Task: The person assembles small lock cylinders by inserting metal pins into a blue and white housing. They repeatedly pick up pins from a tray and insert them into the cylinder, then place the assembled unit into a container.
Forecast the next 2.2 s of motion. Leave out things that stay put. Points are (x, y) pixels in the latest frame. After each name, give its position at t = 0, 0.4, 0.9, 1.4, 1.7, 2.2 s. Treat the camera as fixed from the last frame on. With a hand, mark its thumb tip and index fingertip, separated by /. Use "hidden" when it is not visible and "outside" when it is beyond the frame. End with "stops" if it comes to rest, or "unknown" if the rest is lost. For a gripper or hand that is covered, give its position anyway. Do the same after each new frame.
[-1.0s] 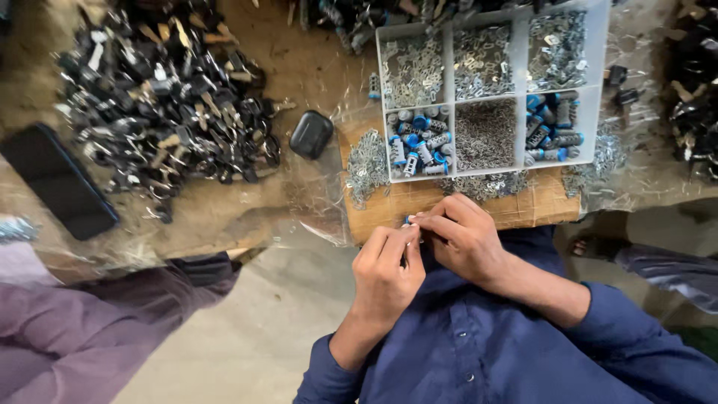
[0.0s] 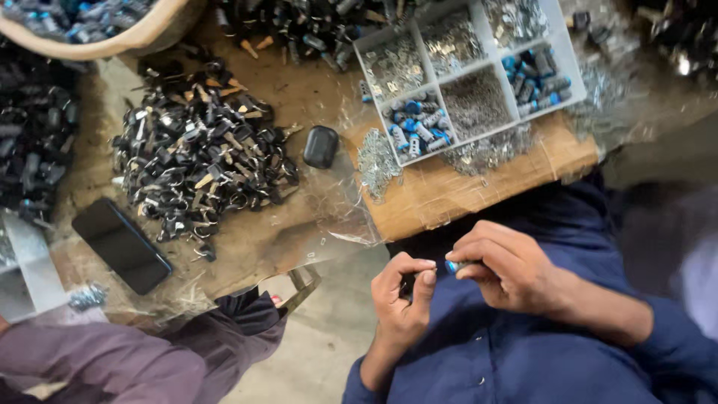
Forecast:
blue and gray lock cylinder: (458, 266) (453, 244) (448, 225) (470, 192) (497, 175) (495, 157)
left hand: (431, 266)/(429, 265) (432, 253)/(426, 253) (438, 229)/(432, 228) (457, 193)/(451, 194) (484, 175)/(477, 175) (511, 147)/(486, 137)
right hand: (455, 265)/(455, 251) (456, 248)/(454, 236) (453, 230)/(449, 215) (476, 198)/(470, 182) (503, 183)/(496, 165) (505, 167)/(502, 151)

